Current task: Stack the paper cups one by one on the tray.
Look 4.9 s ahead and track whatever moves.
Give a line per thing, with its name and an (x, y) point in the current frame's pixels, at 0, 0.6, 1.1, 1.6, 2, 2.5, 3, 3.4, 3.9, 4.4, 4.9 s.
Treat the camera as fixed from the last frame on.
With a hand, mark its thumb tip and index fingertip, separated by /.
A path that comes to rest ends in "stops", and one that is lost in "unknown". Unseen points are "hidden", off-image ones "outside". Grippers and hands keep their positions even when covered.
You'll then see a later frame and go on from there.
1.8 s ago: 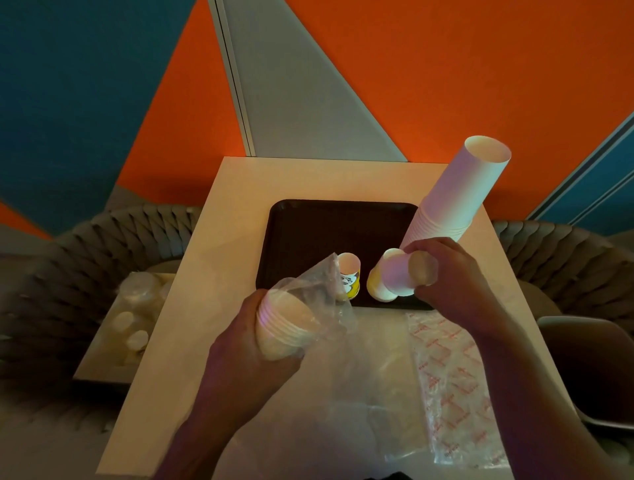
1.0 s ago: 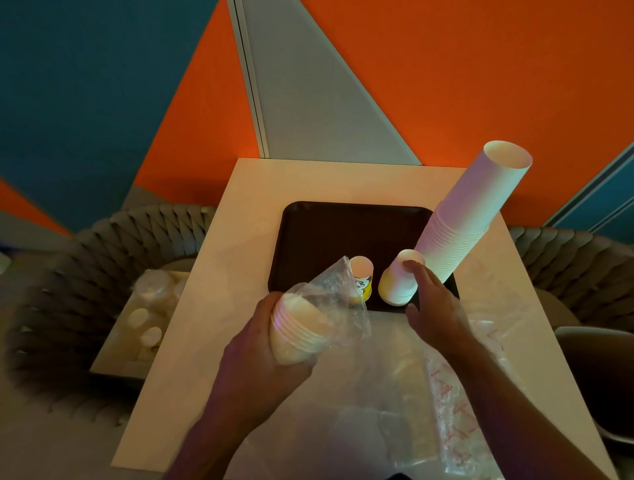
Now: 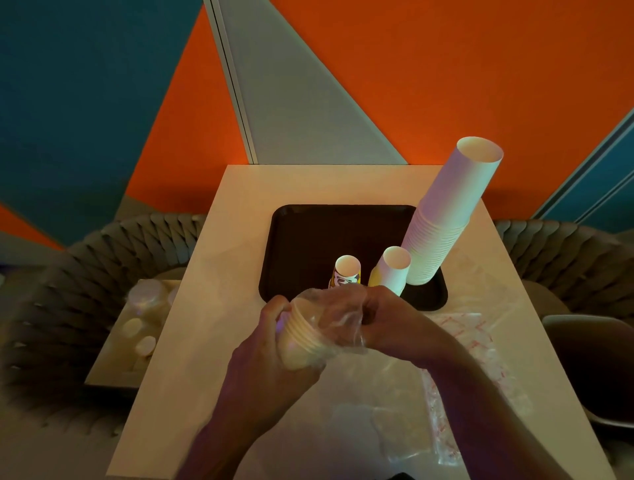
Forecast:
white paper cup: (313, 319) (345, 298) (353, 288) (352, 284) (383, 254) (393, 248) (392, 258) stops
white paper cup: hidden hidden hidden hidden hidden hidden hidden hidden (326, 312) (335, 301) (344, 304)
white paper cup: (301, 345) (303, 345) (298, 335) (296, 332) (286, 338) (288, 341) (293, 339) (305, 338) (308, 338) (309, 342) (297, 338)
clear plastic cup wrapper: (329, 321) (329, 317) (326, 308) (322, 309) (314, 308) (316, 311) (319, 309) (333, 312) (338, 322) (340, 315) (321, 322)
left hand: (332, 366)/(298, 310) (340, 365)/(299, 302) (338, 351)/(306, 292) (332, 346)/(302, 298) (324, 355)/(292, 303) (325, 359)/(291, 305) (326, 358)/(279, 305) (337, 361)/(296, 304) (349, 365)/(308, 302) (343, 368)/(305, 305) (330, 362)/(282, 293)
right hand: (327, 337)/(320, 318) (351, 310)/(351, 287) (343, 333)/(344, 284) (339, 338)/(341, 261) (377, 274)/(402, 244) (384, 257)/(405, 239) (396, 284)/(403, 257) (363, 299)/(351, 296) (328, 341)/(330, 324) (337, 325)/(354, 308) (345, 342)/(340, 287)

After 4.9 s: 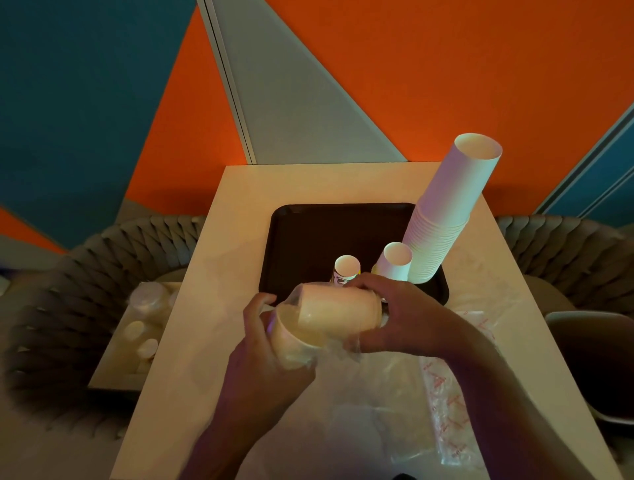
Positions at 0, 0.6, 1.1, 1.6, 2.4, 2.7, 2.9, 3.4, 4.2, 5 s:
white paper cup: (339, 309) (347, 310) (371, 293) (399, 253) (383, 249) (381, 262) (391, 260) stops
white paper cup: (295, 340) (296, 335) (277, 332) (276, 332) (274, 332) (279, 333) (279, 331) (298, 330) (307, 330) (335, 313)
clear plastic cup wrapper: (319, 325) (316, 320) (304, 312) (304, 310) (304, 311) (308, 312) (308, 310) (320, 319) (323, 328) (323, 324)
left hand: (329, 364)/(279, 296) (329, 362)/(279, 297) (311, 361)/(264, 301) (313, 356)/(261, 301) (312, 358)/(260, 298) (313, 356)/(276, 312) (314, 357)/(280, 306) (323, 360)/(301, 308) (331, 361)/(315, 308) (329, 355)/(313, 303)
right hand: (344, 344)/(338, 288) (335, 341)/(333, 283) (362, 300)/(380, 260) (405, 271)/(419, 225) (406, 261)/(390, 235) (413, 276)/(385, 242) (416, 277)/(384, 239) (340, 304)/(324, 309) (329, 310)/(336, 300) (359, 304)/(341, 301)

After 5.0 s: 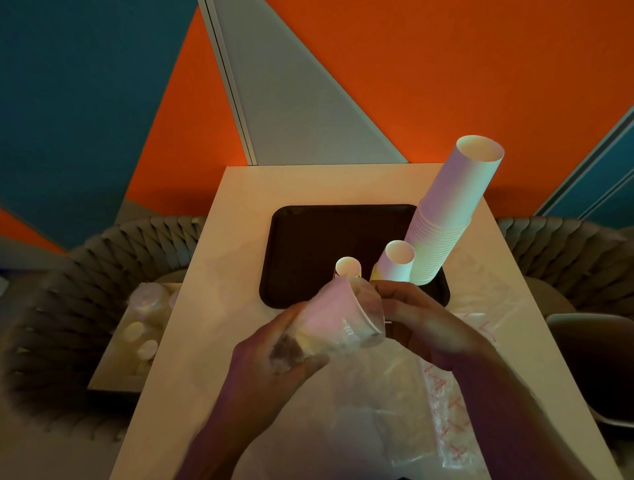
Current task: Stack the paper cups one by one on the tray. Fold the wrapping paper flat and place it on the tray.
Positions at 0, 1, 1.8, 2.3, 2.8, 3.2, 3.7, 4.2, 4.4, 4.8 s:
white paper cup: (337, 317) (354, 314) (355, 325) (399, 274) (399, 248) (394, 265) stops
clear plastic cup wrapper: (325, 327) (331, 328) (319, 335) (292, 316) (291, 316) (285, 297) (270, 267) (288, 269) (295, 266) (354, 272)
left hand: (331, 358)/(314, 306) (324, 355)/(313, 326) (307, 333)/(296, 356) (269, 328)/(267, 336) (262, 329)/(272, 329) (255, 319)/(265, 310) (271, 298)/(291, 286) (286, 295)/(293, 278) (283, 280)/(261, 262) (300, 291)/(270, 274)
right hand: (360, 307)/(342, 304) (380, 315)/(364, 282) (345, 366)/(346, 297) (386, 298)/(405, 248) (400, 267)/(397, 224) (396, 277)/(392, 233) (315, 326)/(306, 312) (330, 330)/(328, 315) (357, 324)/(357, 301) (422, 275)/(434, 247)

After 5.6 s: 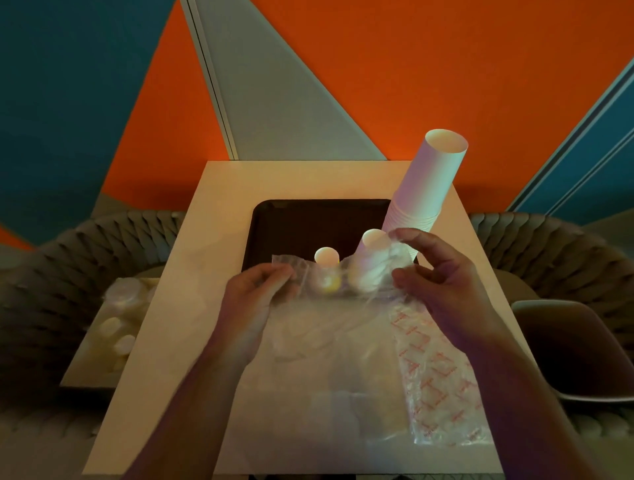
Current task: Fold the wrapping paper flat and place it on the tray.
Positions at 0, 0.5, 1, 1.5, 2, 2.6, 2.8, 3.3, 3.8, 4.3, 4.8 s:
clear plastic cup wrapper: (339, 282) (298, 292) (235, 309) (224, 317) (222, 337) (268, 326) (293, 327) (357, 333) (401, 334) (433, 325) (459, 378)
left hand: (289, 270)/(299, 272) (238, 265)/(244, 264) (177, 269)/(183, 271) (152, 272)/(141, 255) (143, 334)/(171, 266) (195, 300)/(211, 260) (228, 321)/(245, 273) (287, 318)/(305, 264) (330, 349)/(343, 248) (397, 360)/(373, 252) (407, 335)/(408, 309)
right hand: (394, 275)/(395, 237) (372, 271)/(371, 258) (307, 321)/(309, 313) (315, 282)/(319, 296) (294, 362)/(303, 267) (333, 379)/(344, 267) (364, 382)/(374, 261) (446, 394)/(442, 265) (501, 390)/(492, 265) (508, 332)/(456, 310) (487, 336)/(468, 331)

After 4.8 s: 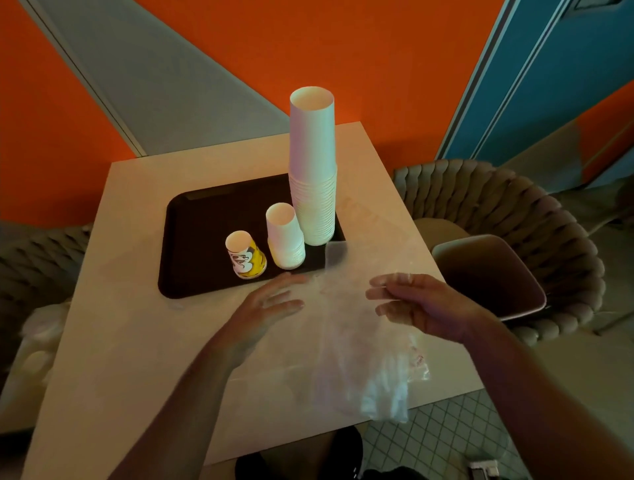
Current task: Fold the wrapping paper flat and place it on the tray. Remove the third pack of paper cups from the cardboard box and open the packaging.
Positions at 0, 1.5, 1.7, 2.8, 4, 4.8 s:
clear plastic cup wrapper: (365, 332) (368, 321) (369, 322) (370, 325) (352, 325) (352, 325)
left hand: (308, 303)/(310, 276) (331, 314)/(329, 280) (330, 303)/(325, 282) (369, 303)/(375, 282) (197, 350)/(206, 334) outside
right hand: (389, 286)/(373, 285) (357, 352)/(361, 318) (356, 355)/(360, 322) (351, 367)/(353, 331) (249, 357)/(237, 338) (75, 376)/(81, 332)

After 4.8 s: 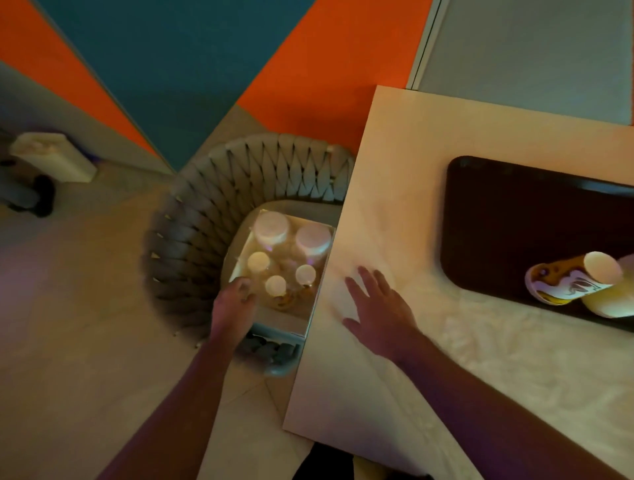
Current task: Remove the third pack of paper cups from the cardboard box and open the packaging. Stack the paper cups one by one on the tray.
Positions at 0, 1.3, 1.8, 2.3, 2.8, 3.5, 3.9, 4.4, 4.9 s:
plastic-wrapped pack of white paper cups: (259, 267) (250, 279) (232, 264) (355, 270) (610, 356) outside outside outside outside
left hand: (253, 298)/(252, 286) (261, 282)/(250, 268) (232, 272)/(219, 259) (331, 312)/(320, 263) (595, 423)/(633, 296) outside outside (622, 392)/outside outside
right hand: (342, 316)/(348, 272) (352, 348)/(353, 294) (341, 315)/(346, 269) (375, 288)/(374, 261) (564, 396)/(578, 367) outside outside outside outside

